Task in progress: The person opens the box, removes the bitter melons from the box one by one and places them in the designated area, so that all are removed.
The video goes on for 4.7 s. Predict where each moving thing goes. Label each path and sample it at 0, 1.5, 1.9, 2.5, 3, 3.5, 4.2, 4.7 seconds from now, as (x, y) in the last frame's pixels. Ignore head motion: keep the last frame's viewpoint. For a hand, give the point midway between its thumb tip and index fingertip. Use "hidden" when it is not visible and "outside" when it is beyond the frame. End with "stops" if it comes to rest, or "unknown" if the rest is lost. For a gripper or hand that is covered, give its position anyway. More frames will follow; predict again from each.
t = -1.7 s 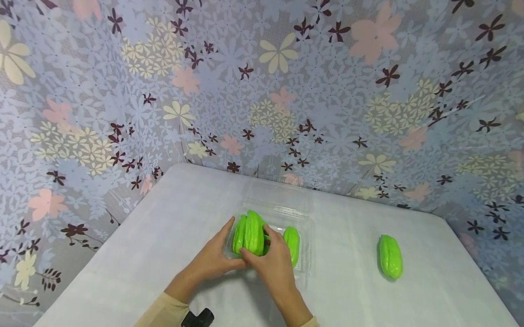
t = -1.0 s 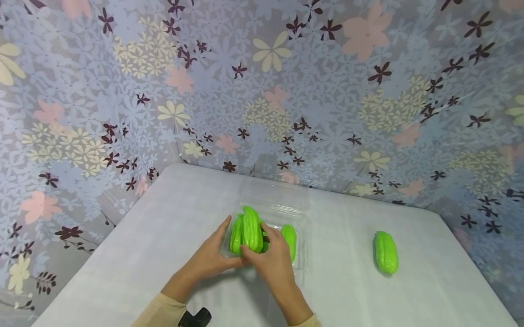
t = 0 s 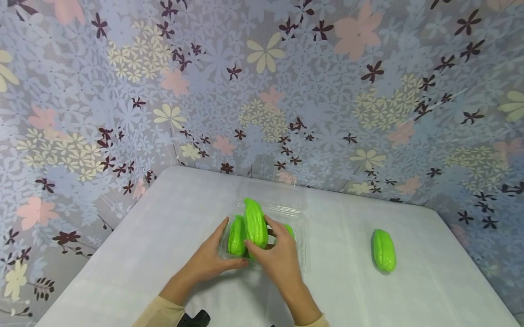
green bitter melon: (255, 223) (306, 206) (312, 207) (325, 209) (336, 210) (348, 213) (361, 223) (363, 231)
right hand: (262, 226) (313, 211) (319, 210) (331, 212) (343, 214) (355, 218) (367, 227) (369, 233)

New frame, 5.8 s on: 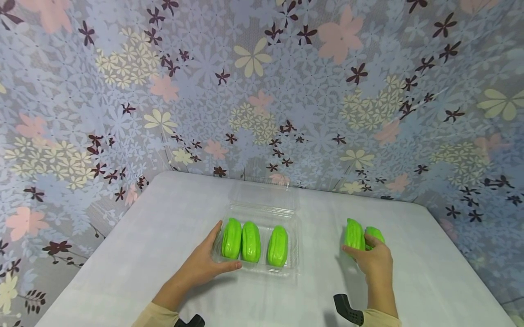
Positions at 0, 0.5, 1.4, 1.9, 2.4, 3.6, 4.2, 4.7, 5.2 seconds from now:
right hand: (361, 239) (361, 241) (358, 243) (362, 226) (356, 212) (307, 217) (296, 221) (285, 227) (279, 233)

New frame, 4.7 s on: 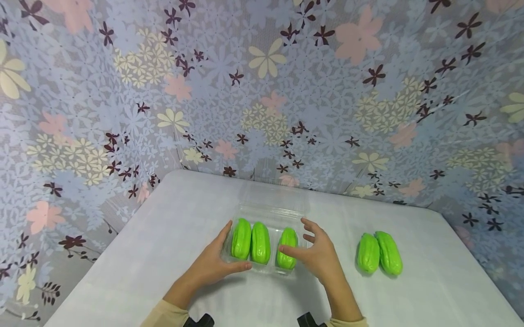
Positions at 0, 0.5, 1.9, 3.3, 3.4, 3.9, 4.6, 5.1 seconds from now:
green bitter melon: (287, 248) (287, 248) (281, 244) (282, 238) (282, 236) (289, 230) (313, 223) (328, 223)
right hand: (296, 230) (290, 235) (286, 244) (286, 238) (286, 236) (293, 230) (319, 222) (334, 222)

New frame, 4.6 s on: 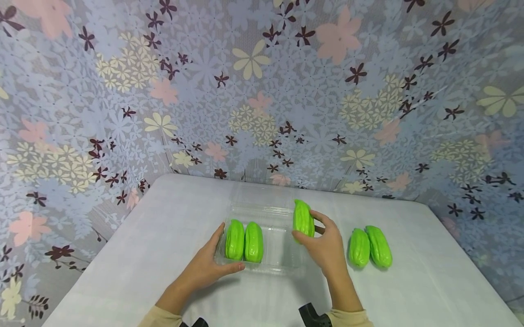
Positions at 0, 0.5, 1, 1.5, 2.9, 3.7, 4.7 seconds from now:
green bitter melon: (303, 221) (319, 220) (325, 223) (329, 231) (337, 239) (338, 242) (337, 244)
right hand: (308, 220) (323, 219) (329, 221) (333, 228) (340, 236) (342, 238) (340, 220)

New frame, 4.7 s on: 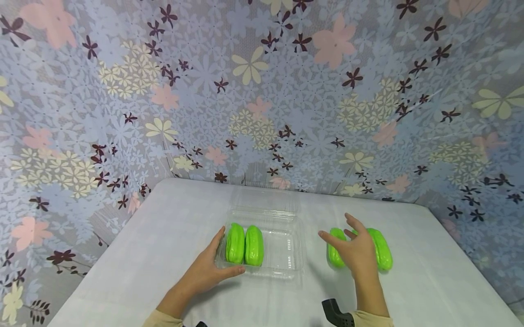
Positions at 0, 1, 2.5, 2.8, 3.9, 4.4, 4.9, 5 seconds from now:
right hand: (339, 222) (323, 223) (304, 223) (298, 225) (284, 230) (274, 233) (267, 236) (267, 237)

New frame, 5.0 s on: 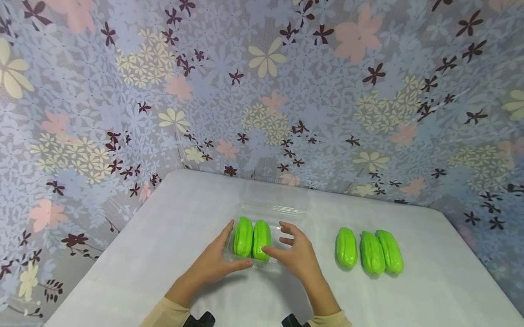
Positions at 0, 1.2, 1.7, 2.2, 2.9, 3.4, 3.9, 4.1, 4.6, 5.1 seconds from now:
green bitter melon: (262, 241) (262, 241) (263, 239) (263, 239) (264, 239) (264, 239) (264, 238) (266, 238) (269, 235) (276, 231)
right hand: (277, 233) (269, 239) (267, 240) (267, 238) (269, 240) (269, 240) (270, 240) (270, 240) (275, 234) (281, 230)

